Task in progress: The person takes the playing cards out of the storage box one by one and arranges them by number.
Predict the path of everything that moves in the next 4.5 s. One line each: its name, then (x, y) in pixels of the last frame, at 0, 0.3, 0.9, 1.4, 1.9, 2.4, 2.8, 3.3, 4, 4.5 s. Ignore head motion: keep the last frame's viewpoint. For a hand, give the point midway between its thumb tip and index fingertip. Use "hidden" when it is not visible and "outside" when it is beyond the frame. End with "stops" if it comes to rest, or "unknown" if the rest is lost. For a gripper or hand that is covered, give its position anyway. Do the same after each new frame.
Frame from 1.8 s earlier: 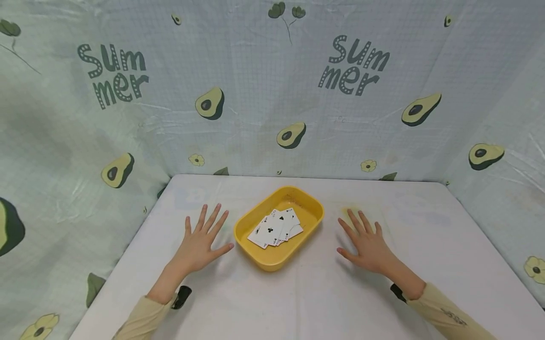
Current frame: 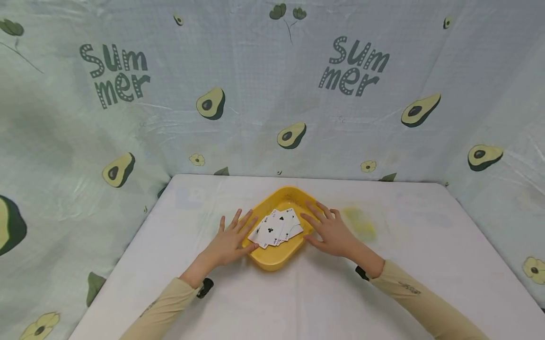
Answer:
ace of clubs playing card: (270, 230) (270, 230) (270, 230) (270, 230) (270, 230) (271, 229) (273, 228) (276, 225) (285, 217) (295, 212)
right hand: (299, 226) (293, 225) (279, 224) (268, 226) (264, 230) (266, 234) (267, 233) (270, 229) (280, 221) (291, 215)

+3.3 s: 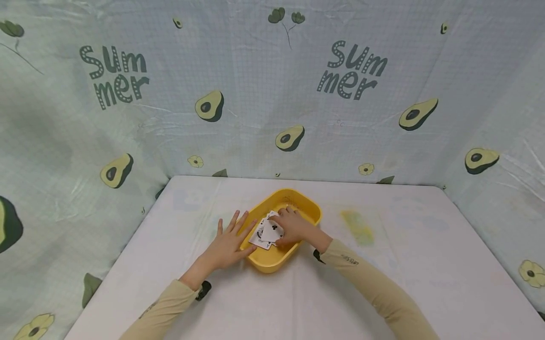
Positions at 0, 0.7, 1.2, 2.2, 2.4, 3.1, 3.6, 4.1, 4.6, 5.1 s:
ace of clubs playing card: (274, 228) (283, 220) (292, 215) (323, 209) (329, 209) (341, 209) stops
right hand: (268, 232) (278, 223) (289, 217) (321, 211) (328, 212) (340, 210) (334, 212) stops

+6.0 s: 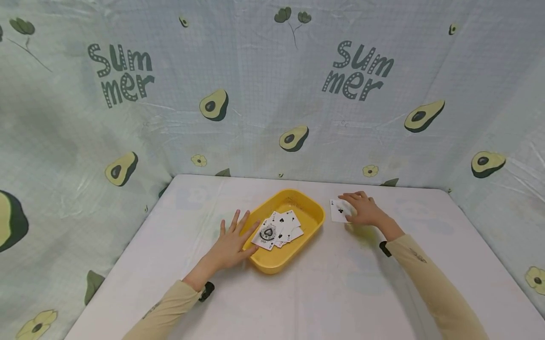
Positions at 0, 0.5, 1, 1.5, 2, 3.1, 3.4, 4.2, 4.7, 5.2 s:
right hand: (337, 207) (325, 206) (308, 214) (290, 222) (274, 226) (262, 237) (263, 238) (266, 241) (268, 239) (270, 235)

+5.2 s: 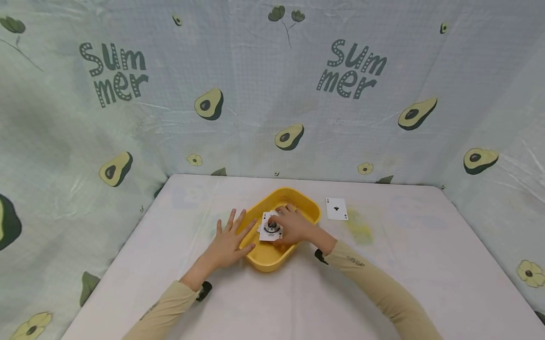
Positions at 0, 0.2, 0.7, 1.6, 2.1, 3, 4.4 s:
ace of spades playing card: (272, 226) (273, 224) (278, 222) (296, 216) (310, 214) (335, 206) (365, 211)
right hand: (267, 233) (268, 232) (274, 228) (290, 221) (305, 219) (332, 210) (362, 213)

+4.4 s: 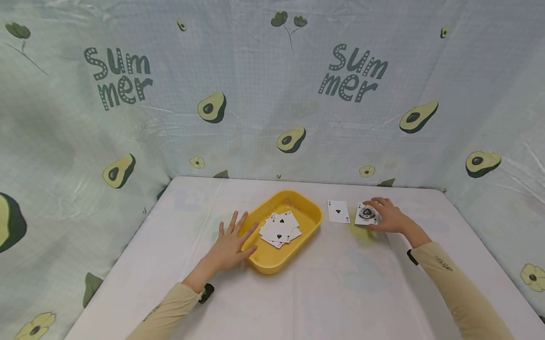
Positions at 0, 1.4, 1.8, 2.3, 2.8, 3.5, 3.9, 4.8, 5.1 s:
right hand: (363, 215) (362, 216) (363, 214) (359, 213) (341, 210) (314, 216) (300, 220) (276, 228) (275, 230)

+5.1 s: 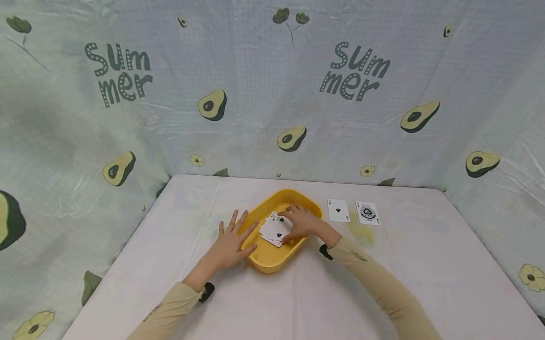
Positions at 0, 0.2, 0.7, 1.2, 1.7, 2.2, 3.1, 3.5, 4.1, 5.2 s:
two of spades playing card: (280, 228) (280, 228) (280, 226) (279, 226) (280, 222) (284, 217) (299, 216) (308, 219) (321, 225) (342, 237)
right hand: (276, 228) (276, 230) (277, 231) (276, 231) (276, 227) (281, 223) (295, 222) (305, 225) (318, 230) (339, 241)

